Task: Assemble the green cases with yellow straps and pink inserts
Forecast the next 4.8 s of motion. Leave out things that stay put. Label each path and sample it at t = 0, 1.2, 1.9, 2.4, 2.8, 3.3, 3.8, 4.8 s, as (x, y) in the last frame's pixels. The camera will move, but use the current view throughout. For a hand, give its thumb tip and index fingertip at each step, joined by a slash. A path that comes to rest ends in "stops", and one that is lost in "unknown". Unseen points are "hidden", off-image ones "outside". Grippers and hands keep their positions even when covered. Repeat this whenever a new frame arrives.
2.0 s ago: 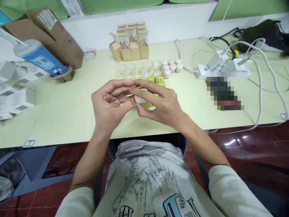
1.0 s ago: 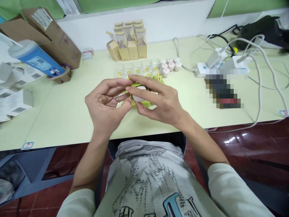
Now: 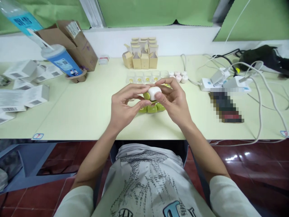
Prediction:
green case with yellow strap: (149, 95) (147, 91) (140, 81) (141, 87) stops
pink insert: (154, 93) (139, 93) (135, 85) (137, 88) (138, 90) stops
green case with yellow strap: (142, 109) (142, 109) (142, 109) (142, 109) (142, 109) (142, 109) (143, 108) (145, 99)
pink insert: hidden hidden hidden hidden hidden hidden (175, 85) (156, 97)
left hand: (155, 105)/(152, 90) (150, 103)/(140, 87) (147, 94)/(142, 74) (128, 88)/(130, 86) (127, 89)/(131, 87) (125, 87)/(127, 83) (143, 113)/(151, 107) (152, 115)/(148, 91)
right hand: (154, 94)/(154, 86) (153, 94)/(151, 87) (135, 87)/(142, 76) (143, 92)/(138, 87) (142, 92)/(138, 86) (149, 77)/(146, 73) (174, 87)/(173, 82) (160, 103)/(154, 91)

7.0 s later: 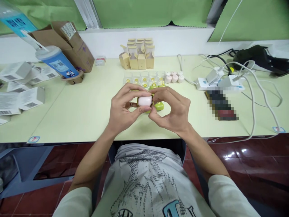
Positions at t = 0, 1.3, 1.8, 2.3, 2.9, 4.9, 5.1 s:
green case with yellow strap: (144, 104) (148, 89) (138, 94) (136, 94) (135, 95) (134, 95) hidden
pink insert: (145, 101) hidden hidden (137, 99) (136, 99) hidden hidden
green case with yellow strap: (149, 109) (149, 109) (149, 109) (149, 109) (149, 109) (146, 107) (142, 99)
pink insert: hidden hidden hidden hidden hidden (204, 63) (176, 76)
left hand: (155, 113)/(152, 95) (127, 91)/(126, 86) (129, 100)/(129, 93) (125, 96)/(127, 96) (126, 99)/(126, 97) (149, 112)/(151, 103) (145, 108)/(147, 89)
right hand: (155, 106)/(152, 106) (146, 94)/(148, 82) (139, 98)/(136, 94) (138, 96)/(133, 92) (139, 97)/(136, 97) (195, 66)/(202, 57) (173, 82)/(176, 65)

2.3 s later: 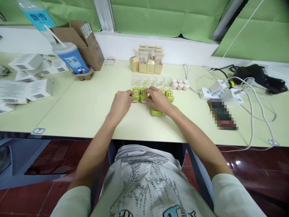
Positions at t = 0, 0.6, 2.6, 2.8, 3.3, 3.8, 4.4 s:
green case with yellow strap: (156, 112) (156, 112) (154, 109) (154, 102) (155, 102) stops
pink insert: hidden hidden (210, 75) (187, 83) (165, 101) (163, 100) (157, 97)
left hand: (133, 97)/(134, 97) (134, 100)/(134, 98) (157, 114)/(159, 106) (157, 110)/(158, 93) (158, 105)/(161, 95) (159, 106)/(160, 95) (165, 105)/(161, 92)
right hand: (146, 99)/(141, 94) (147, 99)/(143, 99) (201, 77)/(208, 69) (184, 88)/(188, 74) (166, 105)/(160, 94) (164, 103)/(157, 95) (164, 102)/(161, 98)

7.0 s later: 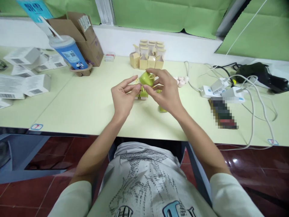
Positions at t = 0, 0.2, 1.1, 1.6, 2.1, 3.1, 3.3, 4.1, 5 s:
green case with yellow strap: (147, 79) (145, 73) (151, 89) (152, 89) (153, 88) stops
green case with yellow strap: (163, 109) (163, 109) (163, 109) (163, 109) (163, 109) (164, 108) (158, 101) (155, 97) (152, 102)
pink insert: hidden hidden hidden hidden hidden (193, 76) (184, 85) (164, 97) (154, 97)
left hand: (145, 83)/(138, 76) (141, 82)/(136, 75) (132, 87)/(134, 86) (132, 87)/(134, 86) (134, 86)/(132, 82) (159, 108)/(168, 105) (163, 112)/(163, 94) (162, 105)/(164, 88) (169, 105)/(159, 86)
right hand: (142, 87)/(145, 72) (145, 79)/(146, 66) (153, 92)/(151, 85) (153, 91)/(151, 85) (153, 88)/(150, 83) (190, 75)/(194, 71) (187, 85)/(188, 78) (168, 102)/(164, 91) (156, 105)/(155, 91)

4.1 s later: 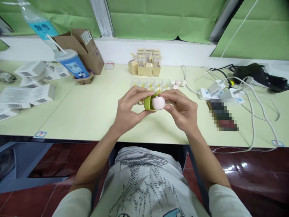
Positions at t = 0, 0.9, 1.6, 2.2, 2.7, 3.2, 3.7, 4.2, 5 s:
green case with yellow strap: (150, 103) (147, 108) (154, 108) (158, 112) (156, 111) (166, 91) (152, 96) (151, 100) (152, 99)
pink insert: (158, 102) (150, 102) (154, 106) (153, 111) (152, 110) (159, 90) hidden hidden hidden
left hand: (158, 110)/(158, 94) (165, 110)/(154, 92) (158, 113)/(162, 101) (158, 117)/(166, 108) (159, 116)/(161, 105) (159, 108)/(160, 103) (136, 99)/(131, 87) (138, 103)/(133, 95) (139, 104)/(133, 94)
right hand: (162, 107)/(158, 97) (151, 110)/(150, 97) (157, 118)/(163, 108) (156, 120)/(161, 112) (158, 122)/(161, 107) (162, 102)/(167, 83) (157, 100)/(150, 92) (156, 100)/(150, 98) (152, 102)/(148, 96)

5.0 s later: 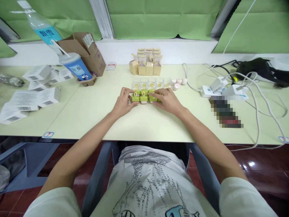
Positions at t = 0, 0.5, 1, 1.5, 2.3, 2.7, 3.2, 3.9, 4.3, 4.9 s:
green case with yellow strap: hidden hidden hidden (161, 93) (160, 95) (160, 108) (158, 109) (151, 111) (141, 108) (140, 108)
green case with yellow strap: hidden hidden hidden (168, 93) (169, 103) (169, 109) (169, 109) (160, 111) (149, 108) (149, 108)
green case with yellow strap: hidden hidden hidden (161, 99) (161, 101) (162, 117) (146, 114) (142, 112) (133, 109) (131, 108)
green case with yellow strap: hidden hidden hidden (169, 99) (169, 102) (173, 118) (180, 110) (169, 110) (157, 108) (158, 107)
left hand: (141, 103)/(134, 93) (141, 103)/(134, 98) (140, 103)/(134, 96) (130, 91)/(127, 91) (130, 92)/(129, 93) (161, 124)/(161, 113) (148, 117)/(148, 113) (148, 114)/(148, 111) (138, 112)/(139, 109) (135, 115)/(134, 103)
right hand: (153, 101)/(149, 95) (152, 100)/(150, 97) (154, 95)/(155, 91) (170, 83)/(171, 86) (161, 104)/(161, 96) (163, 120)/(164, 110) (177, 112)/(175, 107) (163, 114)/(160, 110) (152, 111)/(149, 108) (180, 80)/(175, 75)

